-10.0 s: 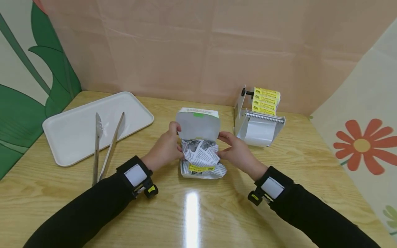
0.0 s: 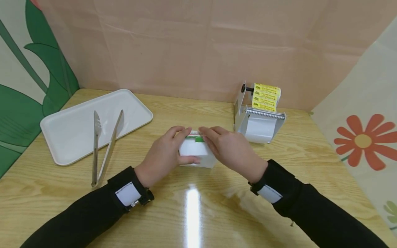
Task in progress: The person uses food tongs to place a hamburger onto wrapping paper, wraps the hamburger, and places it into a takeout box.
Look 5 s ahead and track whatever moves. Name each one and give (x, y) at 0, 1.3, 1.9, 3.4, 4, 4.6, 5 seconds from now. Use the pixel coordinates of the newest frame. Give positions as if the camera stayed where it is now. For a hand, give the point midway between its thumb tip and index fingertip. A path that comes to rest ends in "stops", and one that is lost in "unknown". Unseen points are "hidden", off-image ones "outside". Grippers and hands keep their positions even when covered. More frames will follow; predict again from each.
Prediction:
right hand: (213, 136) (214, 139) (211, 143) (212, 149) (213, 152) (214, 152) (220, 151)

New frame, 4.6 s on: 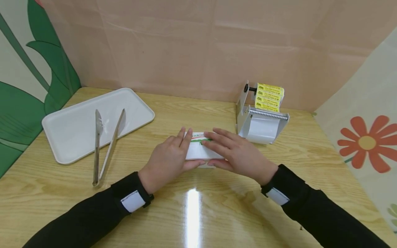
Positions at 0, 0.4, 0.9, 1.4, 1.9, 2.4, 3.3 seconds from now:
right hand: (217, 153) (222, 152) (222, 150) (226, 153) (229, 152) stops

